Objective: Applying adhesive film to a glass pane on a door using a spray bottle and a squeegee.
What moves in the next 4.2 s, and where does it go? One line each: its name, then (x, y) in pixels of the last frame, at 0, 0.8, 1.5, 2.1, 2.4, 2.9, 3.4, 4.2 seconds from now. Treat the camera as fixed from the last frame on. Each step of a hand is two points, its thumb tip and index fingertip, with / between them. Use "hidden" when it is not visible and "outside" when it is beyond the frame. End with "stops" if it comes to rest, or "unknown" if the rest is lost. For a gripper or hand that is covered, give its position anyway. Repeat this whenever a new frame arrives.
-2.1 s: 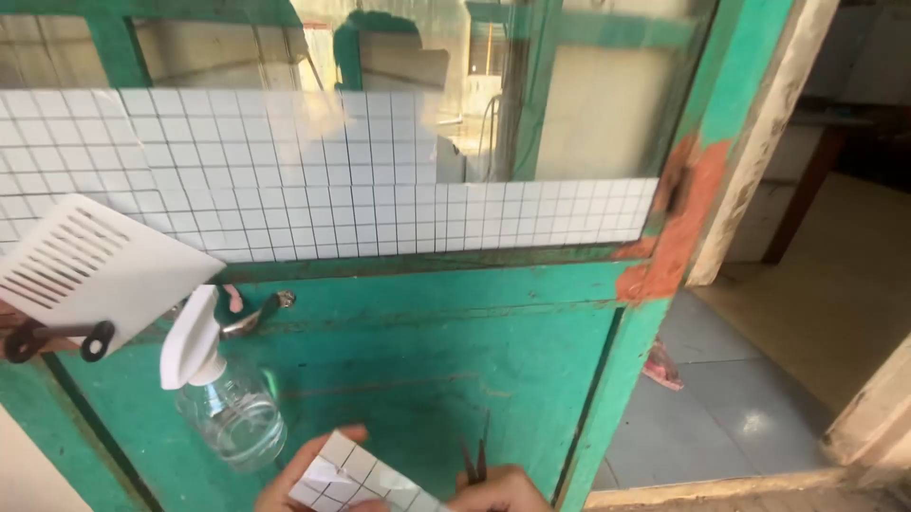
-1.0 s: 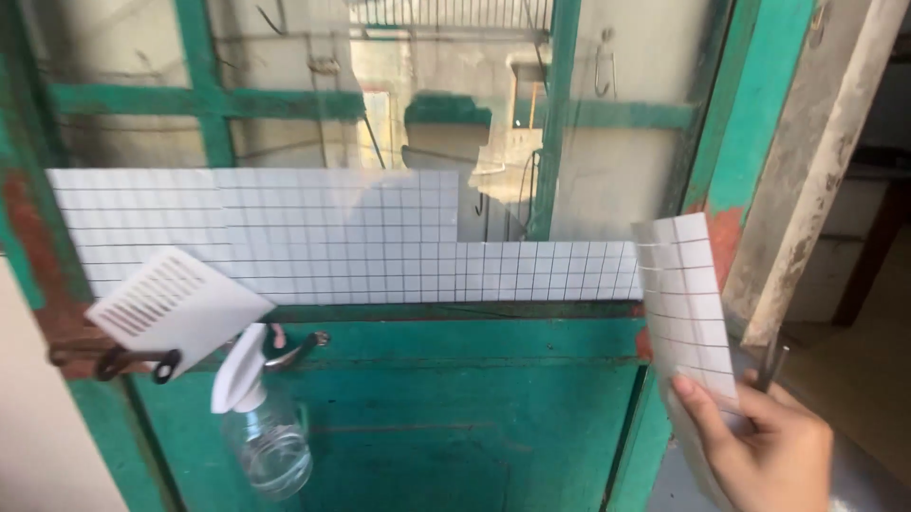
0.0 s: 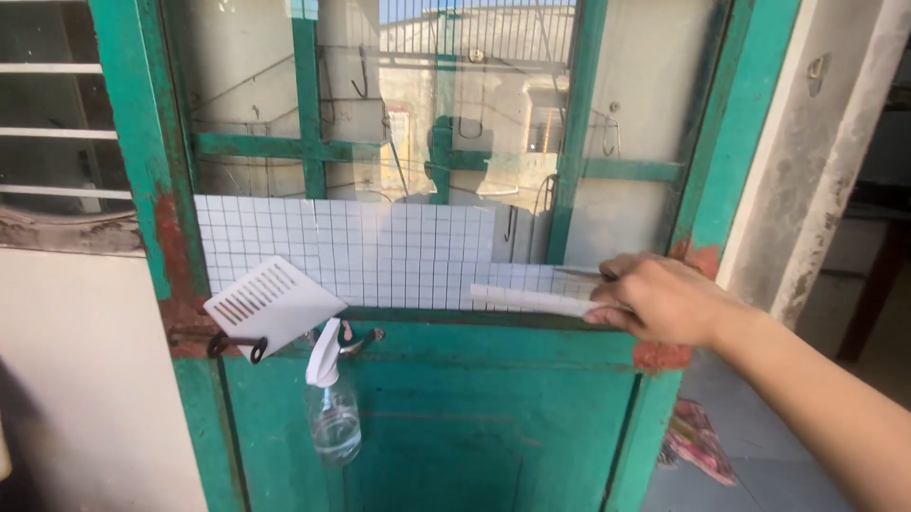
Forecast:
grid-patterned film strip: (548, 302) (521, 339) (460, 299) (465, 296) stops
white slotted squeegee: (275, 306) (265, 311) (270, 132) (459, 170) (494, 174) (536, 171) (568, 177) (589, 159)
small scissors: (591, 274) (597, 321) (536, 304) (543, 304) stops
left hand: outside/(566, 508) (265, 340)/(221, 281) (278, 169)/(266, 141) (451, 190)/(447, 167) (477, 192)/(476, 160) (505, 195)/(510, 169) (531, 192)/(545, 162) (542, 184)/(558, 145)
right hand: (597, 320)/(611, 316) (570, 348)/(578, 345) (516, 319)/(495, 322) (528, 318)/(508, 325) (525, 319)/(514, 326) (528, 317)/(516, 321) (528, 319)/(517, 322) (527, 319)/(510, 329)

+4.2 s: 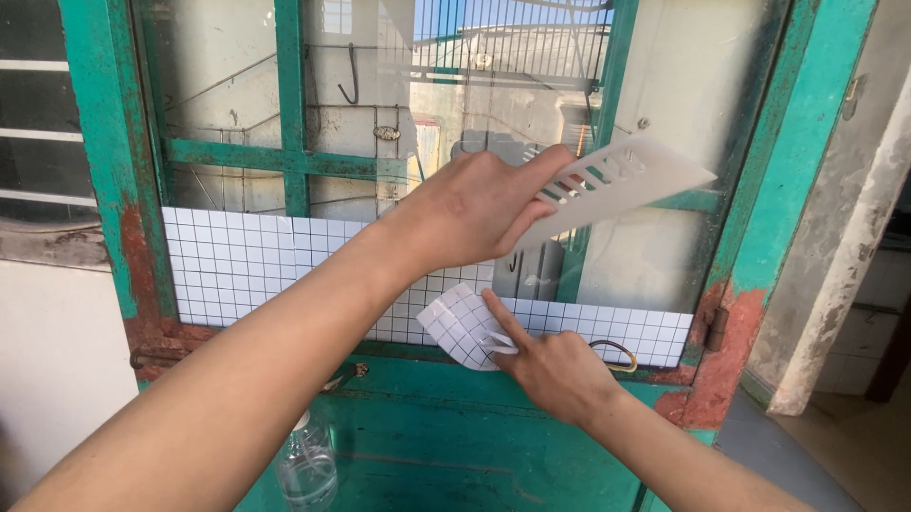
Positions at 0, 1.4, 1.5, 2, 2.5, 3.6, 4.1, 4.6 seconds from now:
grid-patterned film strip: (464, 329) (601, 423) (596, 421) (599, 286) (611, 281) (616, 276) (612, 277) (607, 278)
white slotted squeegee: (605, 185) (365, 448) (399, 462) (490, 378) (513, 364) (500, 358) (493, 356) (489, 362)
small scissors: (548, 348) (612, 369) (613, 367) (731, 261) (758, 275) (709, 321) (672, 391) (663, 359)
left hand: (546, 213)/(567, 168) (469, 355)/(483, 310) (502, 414)/(496, 397) (510, 279)/(481, 301) (529, 278)/(499, 306) (525, 280)/(481, 301) stops
right hand: (528, 360)/(509, 369) (600, 429)/(609, 440) (604, 435)/(607, 439) (671, 301)/(690, 305) (680, 291)/(713, 297) (680, 323)/(671, 290) (625, 329)/(659, 283) (623, 334)/(668, 291)

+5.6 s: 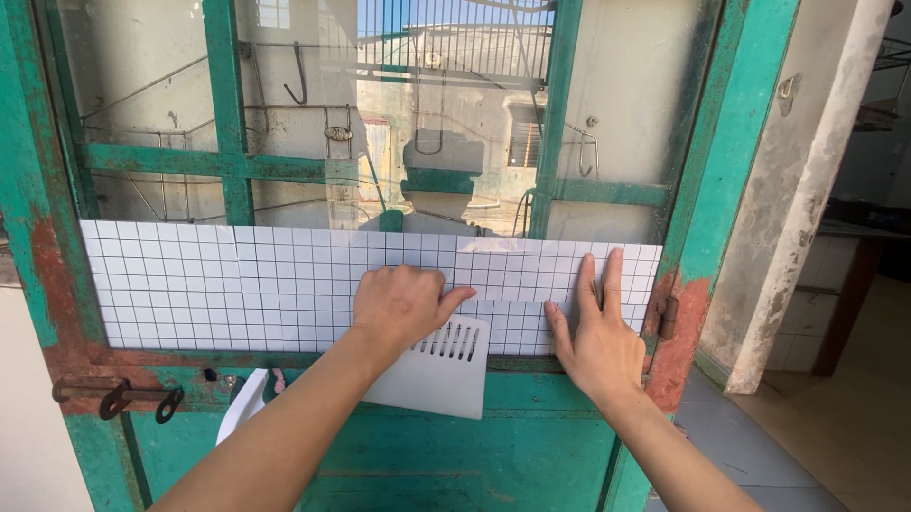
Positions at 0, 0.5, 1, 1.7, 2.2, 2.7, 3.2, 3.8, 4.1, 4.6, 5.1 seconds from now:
grid-patterned film strip: (555, 270) (554, 269) (554, 270) (556, 270) (559, 270) (558, 294) (553, 272) stops
white slotted squeegee: (434, 370) (423, 374) (423, 377) (424, 382) (448, 349) (422, 352) (387, 385) (411, 376) (406, 380) (402, 369) (407, 371)
small scissors: hidden hidden hidden (576, 381) (581, 376) hidden hidden (638, 317) (626, 341) (633, 327) (625, 316)
left hand: (464, 289)/(425, 306) (446, 291)/(417, 309) (446, 294)/(416, 312) (446, 290)/(421, 308) (481, 283)/(472, 243) (474, 290)/(467, 298) (440, 311)/(467, 282) (455, 297)/(478, 287) (453, 298)/(478, 295) (439, 288)/(468, 276) (451, 292)/(470, 275)
right hand: (546, 308)/(583, 258) (543, 302)/(582, 254) (539, 294)/(587, 252) (534, 296)/(589, 251) (534, 297)/(601, 246) (629, 284)/(615, 287) (595, 308)/(599, 266) (594, 299)/(607, 269) (581, 298)/(611, 268) (579, 301)/(615, 269) (584, 305)/(597, 274)

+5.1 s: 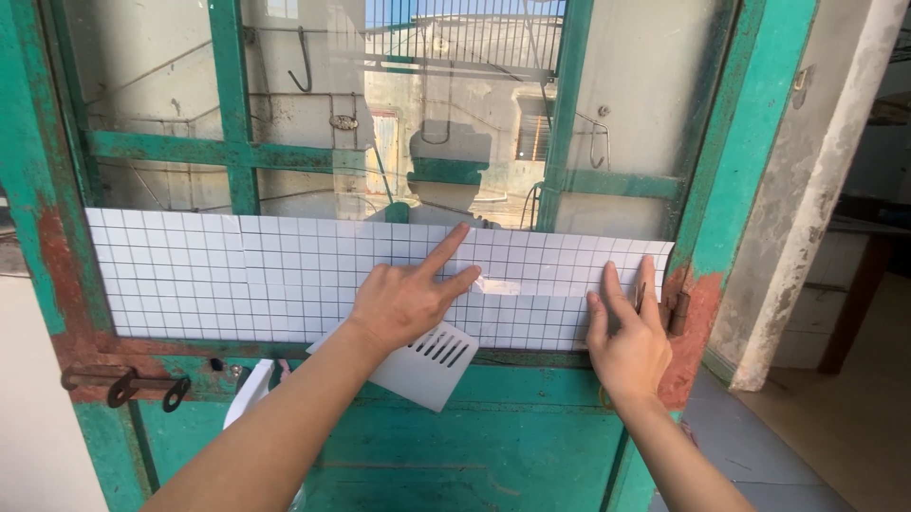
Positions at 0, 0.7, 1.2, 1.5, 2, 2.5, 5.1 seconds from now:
grid-patterned film strip: (565, 265) (556, 357) (550, 459) (528, 358) (536, 334) (633, 451) hidden
white slotted squeegee: (413, 363) (459, 474) (371, 487) (312, 496) (339, 471) hidden outside
clear spray bottle with white trigger: (251, 398) (251, 398) (251, 398) (251, 398) (251, 398) (251, 398) outside
small scissors: (633, 310) (621, 358) (552, 430) (512, 339) (528, 326) (549, 457) hidden
left hand: (457, 284)/(477, 267) (495, 357)/(496, 366) outside/(420, 491) (424, 400)/(432, 344) (435, 377)/(444, 322) (297, 481)/(269, 502) (588, 425)/(546, 396)
right hand: (592, 298)/(606, 267) (575, 350)/(604, 293) (487, 473)/(525, 449) (474, 367)/(480, 321) (476, 348)/(473, 296) (510, 463)/(536, 476) unknown

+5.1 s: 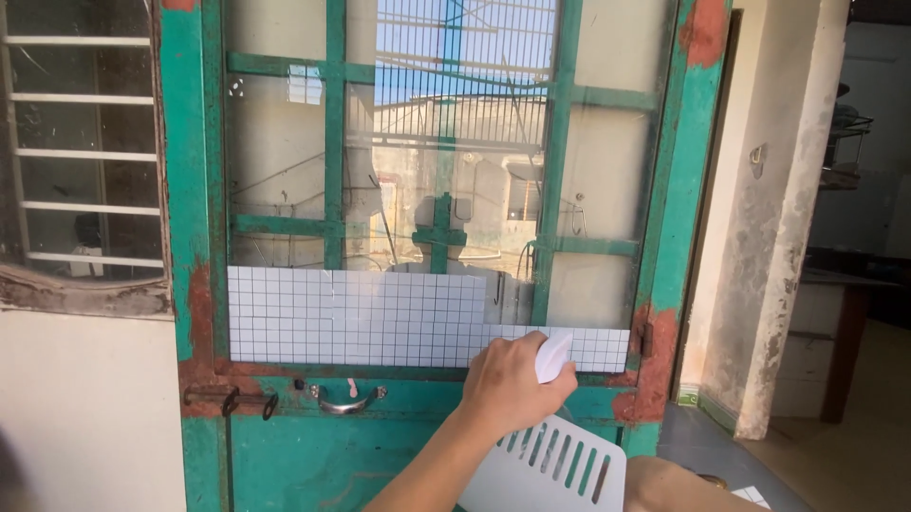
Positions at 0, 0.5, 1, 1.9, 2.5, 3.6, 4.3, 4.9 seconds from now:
grid-patterned film strip: hidden hidden hidden outside (601, 412) (677, 438) (548, 300) (540, 305)
white slotted squeegee: (544, 472) (570, 468) (523, 486) (403, 479) (291, 450) (424, 473) (303, 401) (282, 384)
clear spray bottle with white trigger: (548, 391) (556, 388) (541, 394) (421, 385) (315, 366) (438, 378) (338, 317) (336, 313)
small scissors: hidden hidden hidden (602, 492) (594, 353) (656, 395) (575, 266) (558, 269)
left hand: (570, 368)/(547, 362) (581, 362)/(555, 356) (568, 388)/(548, 366) (445, 374)/(433, 350) (330, 348)/(317, 337) (457, 363)/(441, 345) (351, 292)/(333, 285) (354, 289)/(340, 279)

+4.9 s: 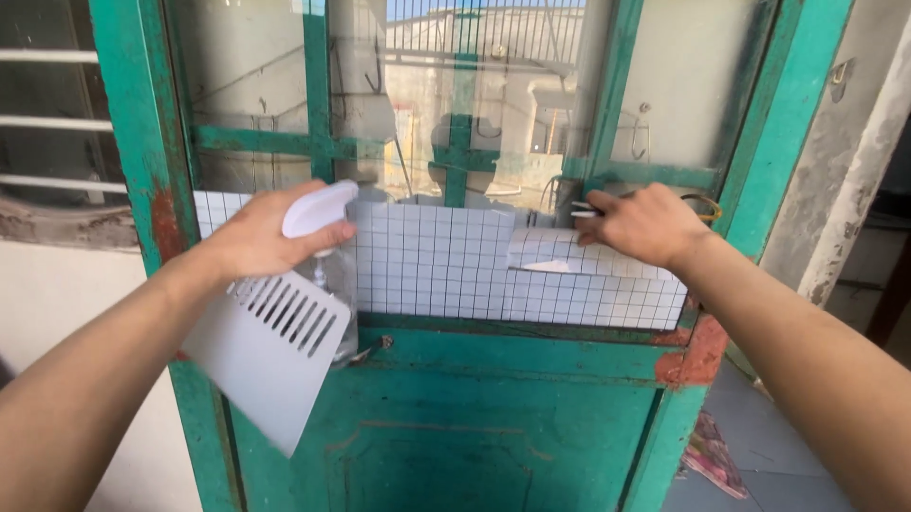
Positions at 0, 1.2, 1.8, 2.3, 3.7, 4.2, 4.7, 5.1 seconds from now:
grid-patterned film strip: (591, 256) (617, 245) (617, 247) (617, 247) (617, 247) (630, 248) stops
white slotted squeegee: (268, 353) (274, 432) (241, 464) (471, 412) (518, 358) (502, 350) (491, 357) (484, 358)
clear spray bottle with white trigger: (327, 270) (335, 344) (359, 406) (375, 431) stops
small scissors: (619, 210) (626, 352) (649, 404) (615, 511) (665, 412) (679, 413) (646, 367) (641, 365)
left hand: (355, 235)/(338, 219) (369, 314)/(355, 312) (356, 413)/(329, 367) (508, 284)/(481, 275) (532, 272)/(518, 287) (553, 308)/(561, 265) (533, 306)/(546, 263) (526, 303)/(544, 258)
right hand: (580, 240)/(584, 230) (607, 255)/(677, 228) (602, 326)/(598, 314) (483, 465)/(471, 419) (630, 309)/(679, 279) (644, 302)/(688, 276) (625, 265)/(685, 234) (618, 261)/(688, 236)

